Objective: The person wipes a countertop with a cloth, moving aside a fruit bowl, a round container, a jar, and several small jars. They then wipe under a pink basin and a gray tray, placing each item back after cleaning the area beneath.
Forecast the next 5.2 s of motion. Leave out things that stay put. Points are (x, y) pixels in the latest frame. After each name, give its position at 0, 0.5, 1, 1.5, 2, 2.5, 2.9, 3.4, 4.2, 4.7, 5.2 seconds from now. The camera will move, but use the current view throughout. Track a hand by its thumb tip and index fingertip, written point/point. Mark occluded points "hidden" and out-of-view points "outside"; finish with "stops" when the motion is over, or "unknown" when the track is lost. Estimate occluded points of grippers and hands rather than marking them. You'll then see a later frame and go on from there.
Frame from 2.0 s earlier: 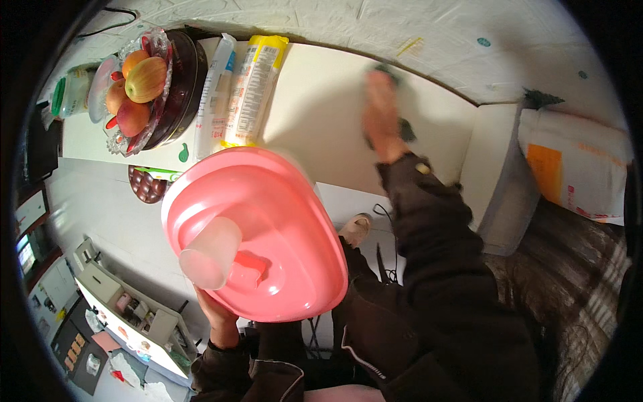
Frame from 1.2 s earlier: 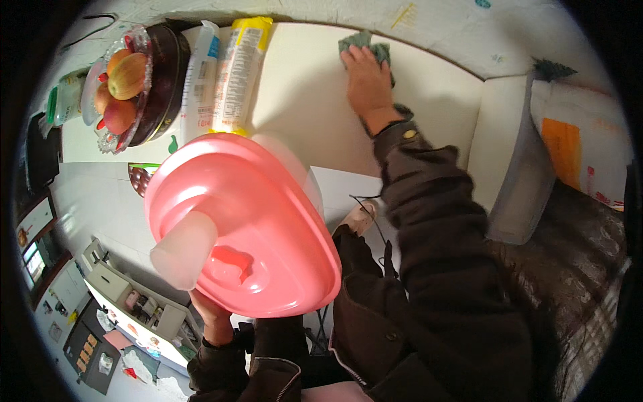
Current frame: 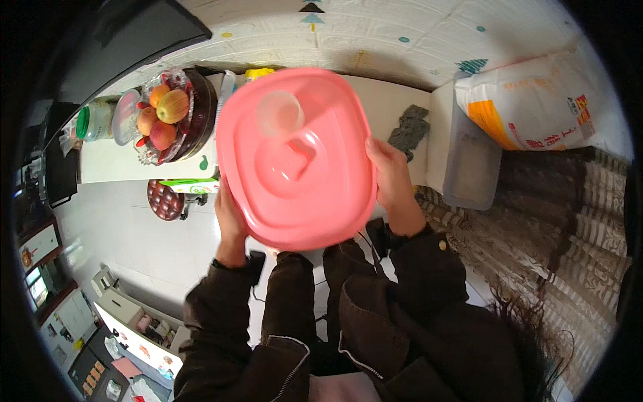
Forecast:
pink-lidded plastic bin with measuring cup: (296, 159) (286, 116) (287, 113) (297, 116) stops
white and orange plastic bag: (527, 104) (527, 104) (527, 104) (527, 104) (565, 146) (336, 291) (240, 244) (217, 219) (347, 182) stops
gray-lidded storage box: (466, 151) (466, 151) (466, 151) (466, 151) (466, 151) (466, 151) (466, 151) (466, 151) (467, 140) (460, 170) (355, 229)
left hand: (220, 179)/(236, 167) (217, 119)/(231, 114) (208, 131)/(210, 136) (289, 224)/(275, 216) (282, 274)/(276, 269) (252, 300)/(251, 296) (256, 330)/(257, 328) (255, 317)/(256, 316) (448, 136)/(429, 148) (423, 188)/(414, 204) (323, 263)/(332, 271)
right hand: (370, 140)/(354, 140) (356, 99)/(345, 101) (518, 180)/(525, 168) unknown

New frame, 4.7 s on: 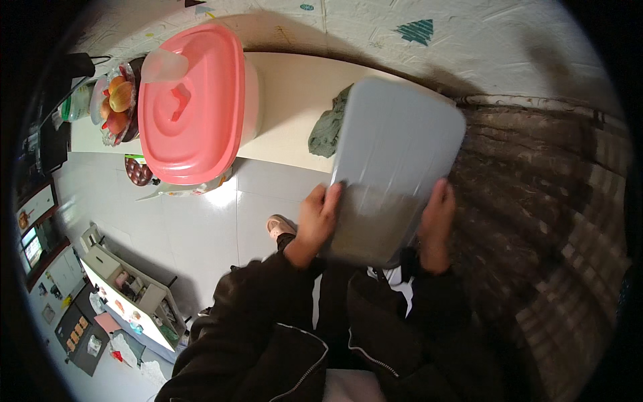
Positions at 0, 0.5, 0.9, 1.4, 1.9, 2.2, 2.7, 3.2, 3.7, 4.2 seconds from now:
gray-green cleaning cloth: (328, 126) (328, 126) (347, 110) (386, 114) (406, 114) (338, 72) (348, 79) (376, 89) (408, 107) (387, 138)
gray-lidded storage box: (392, 171) (264, 219) (269, 215) (268, 216) (270, 217) (267, 219) (271, 218) (271, 218) (270, 213) (267, 214)
left hand: (334, 187)/(327, 203) (237, 246)/(249, 255) (238, 245)/(250, 251) (236, 245)/(250, 251) (237, 246)/(251, 253) (235, 251)/(248, 258) (236, 250)/(251, 255) (236, 248)/(250, 254) (236, 244)/(250, 250) (232, 245)/(245, 246)
right hand: (439, 180)/(428, 184) (308, 208)/(310, 218) (323, 120)/(335, 99) (360, 116)/(366, 101) (389, 106)/(396, 93) (331, 77)/(332, 62) (343, 79)/(346, 65) (358, 92)/(361, 80) (394, 116)/(397, 102) (373, 158)/(370, 142)

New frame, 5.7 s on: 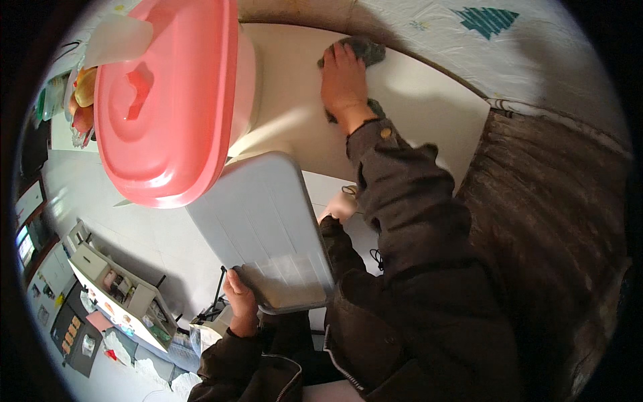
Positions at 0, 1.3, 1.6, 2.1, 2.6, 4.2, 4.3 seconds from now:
gray-green cleaning cloth: (357, 62) (391, 72) (390, 70) (393, 83) (446, 107) (445, 115) (444, 126)
right hand: (336, 67)/(341, 55) (371, 70)/(367, 58) (376, 73)/(368, 59) (378, 82)/(376, 67) (433, 95)/(436, 80) (423, 106)/(438, 90) (437, 116)/(445, 101)

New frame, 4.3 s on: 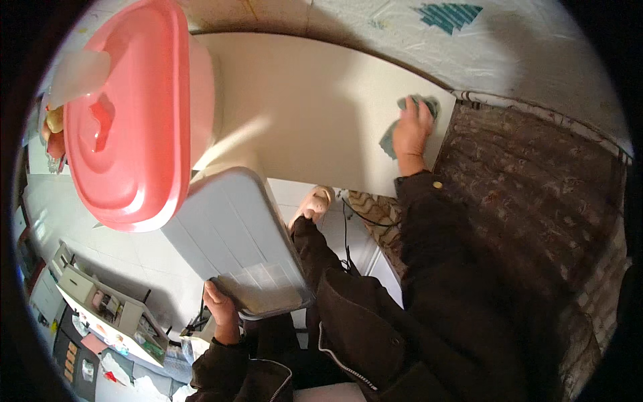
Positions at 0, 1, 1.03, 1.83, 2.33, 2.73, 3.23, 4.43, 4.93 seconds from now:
gray-green cleaning cloth: (410, 121) (420, 150) (420, 150) (426, 137) (405, 134) (386, 147) (410, 158) (409, 181) (416, 154)
gray-lidded storage box: (239, 242) (236, 242) (237, 241) (235, 240) (234, 241) (230, 239) (227, 237) (224, 235) (222, 233)
left hand: (204, 282)/(221, 284) (203, 280)/(220, 279) (202, 281)/(220, 279) (201, 282)/(218, 282) (198, 281)/(217, 282) (197, 280)/(215, 282) (194, 279)/(207, 272) (189, 282)/(203, 271) (187, 279)/(201, 268)
right hand: (402, 112)/(410, 96) (426, 139)/(429, 126) (430, 130)/(434, 116) (438, 117)/(443, 108) (408, 122)/(405, 109) (392, 141)/(387, 130) (418, 154)/(423, 140) (412, 180)/(417, 169) (424, 140)/(424, 128)

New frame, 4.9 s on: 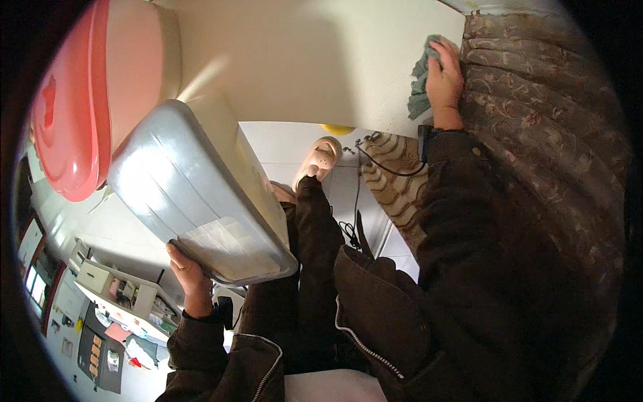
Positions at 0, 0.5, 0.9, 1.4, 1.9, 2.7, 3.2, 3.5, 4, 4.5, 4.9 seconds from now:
gray-green cleaning cloth: (423, 76) (408, 101) (396, 106) (421, 68) (370, 126) (359, 129) (348, 134) (419, 120) (356, 125) (314, 129) (290, 105)
left hand: (165, 246)/(184, 234) (166, 245)/(184, 233) (167, 246)/(184, 232) (165, 248)/(183, 235) (165, 247)/(183, 233) (162, 245)/(179, 231) (161, 244)/(178, 228) (161, 244)/(178, 228) (167, 243)/(186, 229) (170, 244)/(192, 236) (175, 247)/(197, 244)
right hand: (430, 60)/(427, 44) (408, 113)/(401, 98) (366, 126)/(374, 105) (410, 57)/(415, 42) (373, 138)/(365, 131) (369, 139)/(360, 127) (354, 147)/(350, 132) (412, 118)/(422, 102) (359, 115)/(362, 98) (332, 119)/(314, 111) (311, 108)/(292, 104)

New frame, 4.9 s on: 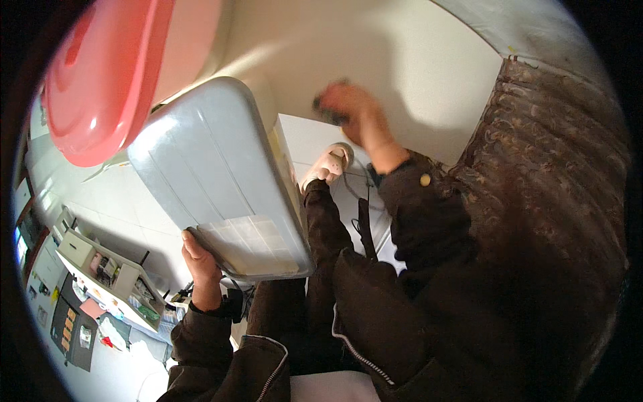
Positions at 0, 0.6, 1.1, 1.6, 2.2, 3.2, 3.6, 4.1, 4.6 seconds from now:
gray-green cleaning cloth: (330, 107) (319, 129) (393, 113) (425, 109) (420, 82) (353, 92) (451, 94) (448, 128) (438, 139)
left hand: (182, 232)/(205, 232) (182, 232)/(204, 232) (175, 232)/(195, 225) (178, 229)/(201, 222) (177, 229)/(199, 225) (170, 232)/(191, 227) (169, 229)/(186, 220) (167, 226)/(187, 216) (167, 223)/(186, 212)
right hand: (348, 114)/(333, 106) (331, 131)/(319, 125) (402, 110)/(394, 101) (432, 101)/(431, 87) (415, 97)/(418, 79) (377, 99)/(360, 92) (454, 106)/(444, 95) (444, 139)/(440, 132) (435, 149)/(437, 138)

